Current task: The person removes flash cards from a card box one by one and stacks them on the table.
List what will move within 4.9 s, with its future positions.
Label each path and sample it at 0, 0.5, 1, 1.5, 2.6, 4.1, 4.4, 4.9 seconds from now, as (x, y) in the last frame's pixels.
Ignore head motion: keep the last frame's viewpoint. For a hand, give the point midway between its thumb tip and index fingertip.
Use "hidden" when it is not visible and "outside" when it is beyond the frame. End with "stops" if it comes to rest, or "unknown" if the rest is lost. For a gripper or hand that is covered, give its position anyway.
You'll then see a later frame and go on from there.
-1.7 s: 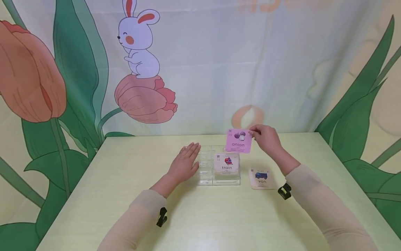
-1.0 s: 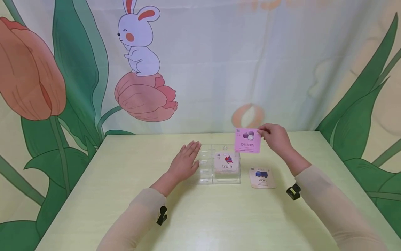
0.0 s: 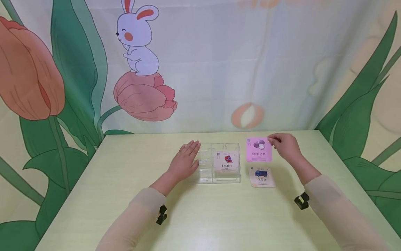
pink onion flash card: (259, 149) (260, 157) (263, 163) (264, 170) (261, 175) stops
right hand: (257, 138) (257, 144) (260, 149) (260, 156) (256, 162) (256, 163) (257, 162) (261, 154)

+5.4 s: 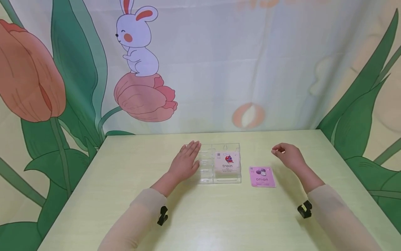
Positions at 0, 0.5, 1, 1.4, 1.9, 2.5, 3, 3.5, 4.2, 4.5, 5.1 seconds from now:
right hand: (260, 148) (259, 147) (257, 146) (252, 145) (244, 147) (235, 148) (230, 150) stops

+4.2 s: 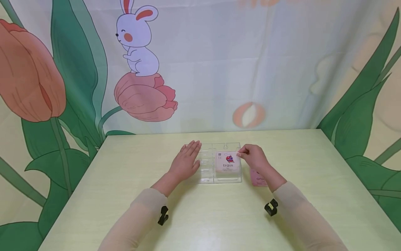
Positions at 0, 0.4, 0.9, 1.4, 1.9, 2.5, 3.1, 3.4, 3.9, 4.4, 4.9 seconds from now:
train flash card: (228, 162) (229, 161) (229, 161) (229, 159) (229, 158) (229, 156) (230, 155) (230, 154) (230, 152) (230, 150) (231, 149)
right hand: (230, 151) (231, 151) (230, 149) (230, 148) (230, 146) (230, 144) (230, 143) (231, 142) (231, 141) (232, 139) (232, 138)

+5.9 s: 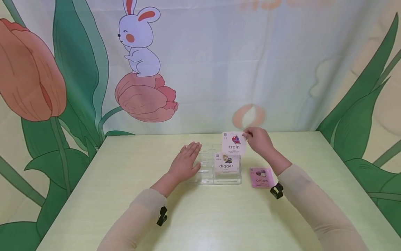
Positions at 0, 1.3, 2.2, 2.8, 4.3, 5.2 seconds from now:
train flash card: (234, 144) (243, 136) (252, 137) (258, 140) (262, 160) (263, 172)
right hand: (235, 134) (243, 128) (252, 128) (257, 130) (259, 147) (259, 159)

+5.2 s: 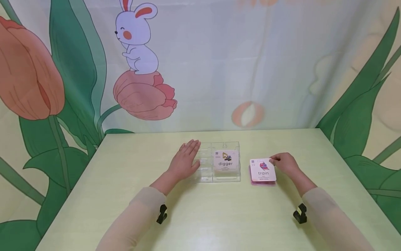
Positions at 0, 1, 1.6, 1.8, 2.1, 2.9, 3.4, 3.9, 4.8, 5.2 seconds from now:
train flash card: (263, 170) (261, 173) (260, 174) (260, 173) (260, 174) (260, 175) (253, 177) stops
right hand: (259, 156) (257, 159) (256, 161) (256, 162) (256, 162) (258, 162) (258, 147) (252, 139) (227, 149) (226, 149)

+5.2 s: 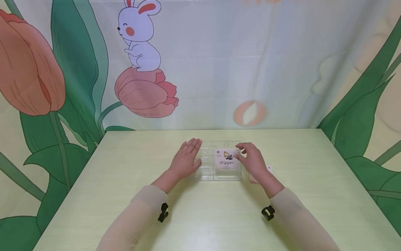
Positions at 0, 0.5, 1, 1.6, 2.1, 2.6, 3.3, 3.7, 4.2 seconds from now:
digger flash card: (227, 159) (227, 160) (227, 159) (227, 158) (228, 157) (228, 155) (230, 149) (230, 147) (231, 145)
right hand: (227, 148) (227, 149) (227, 149) (228, 149) (228, 147) (228, 144) (230, 138) (230, 136) (231, 135)

